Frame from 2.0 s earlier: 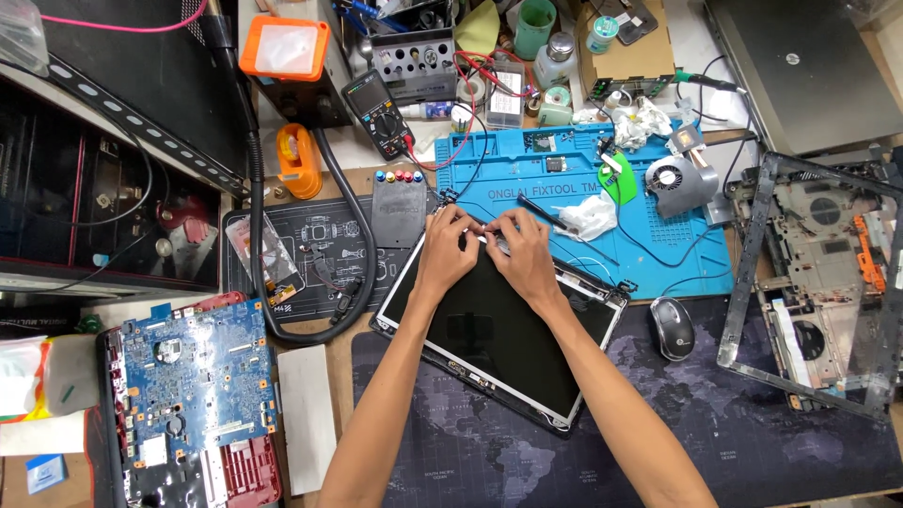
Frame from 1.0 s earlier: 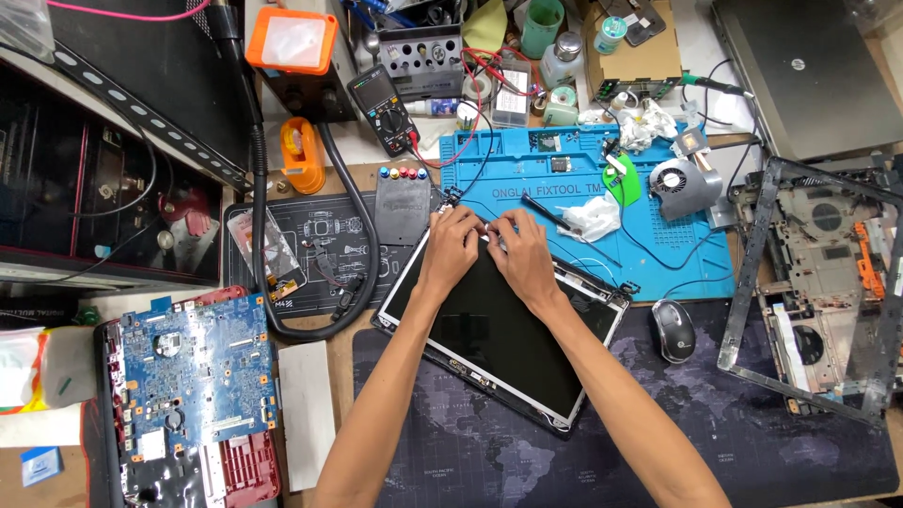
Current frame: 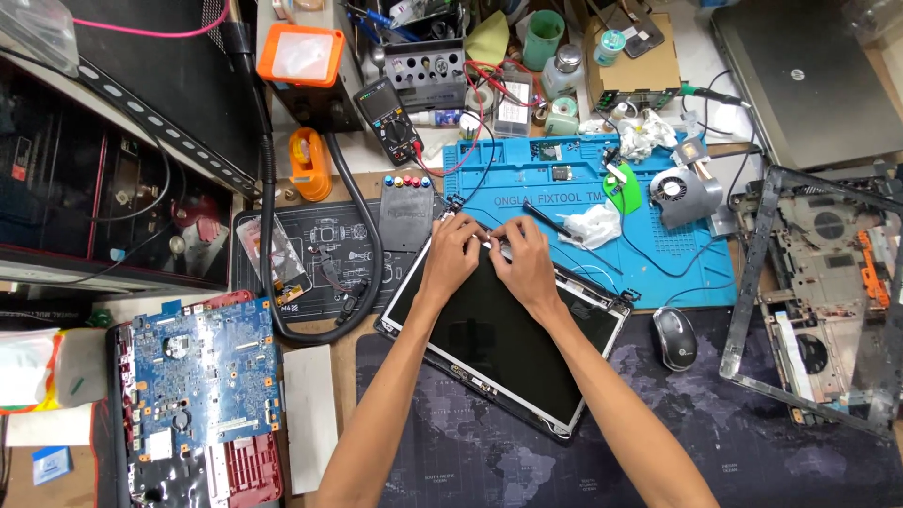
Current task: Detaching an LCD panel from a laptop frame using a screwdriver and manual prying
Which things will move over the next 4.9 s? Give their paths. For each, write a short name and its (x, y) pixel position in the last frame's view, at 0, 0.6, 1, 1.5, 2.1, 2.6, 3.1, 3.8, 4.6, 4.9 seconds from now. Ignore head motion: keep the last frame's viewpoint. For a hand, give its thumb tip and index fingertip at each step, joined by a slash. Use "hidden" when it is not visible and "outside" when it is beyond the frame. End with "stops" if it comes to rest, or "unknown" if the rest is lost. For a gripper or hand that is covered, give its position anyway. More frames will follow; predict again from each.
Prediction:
left hand: (474, 235)/(484, 245) (475, 236)/(484, 244) (476, 236)/(484, 243) (478, 239)/(484, 242) (479, 240)/(493, 230) (476, 238)/(481, 247) (469, 238)/(483, 248) (466, 232)/(477, 237) (474, 235)/(485, 236) (481, 237)/(487, 233)

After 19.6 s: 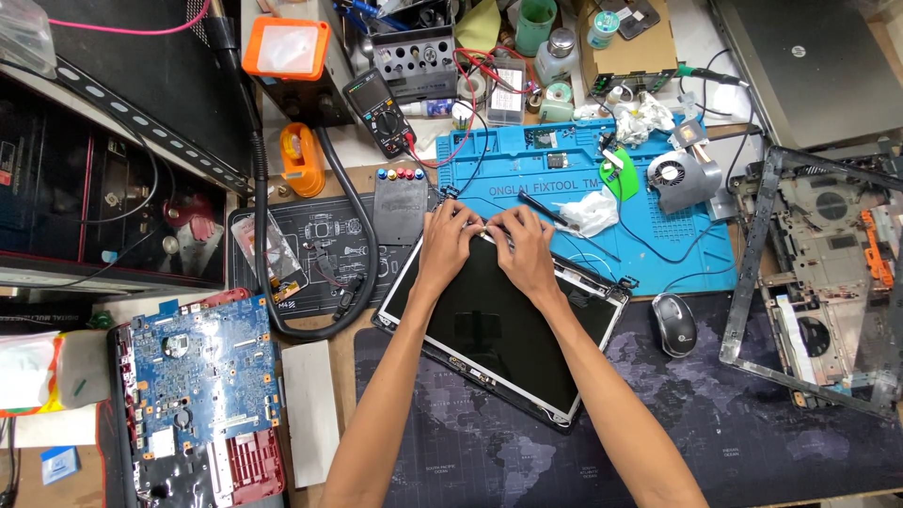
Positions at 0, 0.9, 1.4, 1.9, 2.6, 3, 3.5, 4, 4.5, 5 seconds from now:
left hand: (483, 226)/(479, 230) (483, 222)/(483, 223) (466, 216)/(476, 217) (475, 229)/(478, 221) (475, 238)/(470, 235) (475, 237)/(470, 233) (482, 228)/(478, 226) (483, 226)/(476, 231) (477, 243)/(485, 230) (477, 244)/(485, 225)

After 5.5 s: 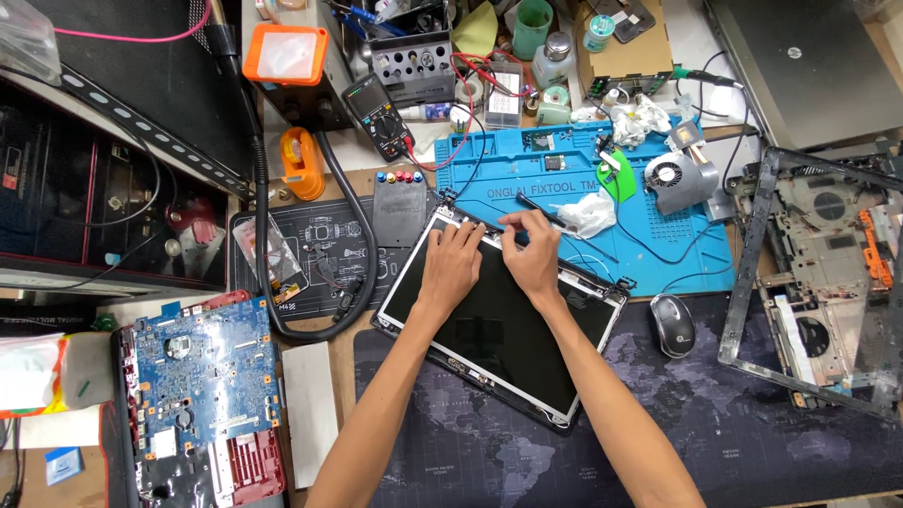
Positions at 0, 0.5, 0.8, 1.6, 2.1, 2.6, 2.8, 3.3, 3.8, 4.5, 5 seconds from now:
right hand: (509, 229)/(499, 226) (492, 242)/(494, 238) (492, 236)/(496, 237) (506, 254)/(497, 244) (504, 253)/(497, 242) stops

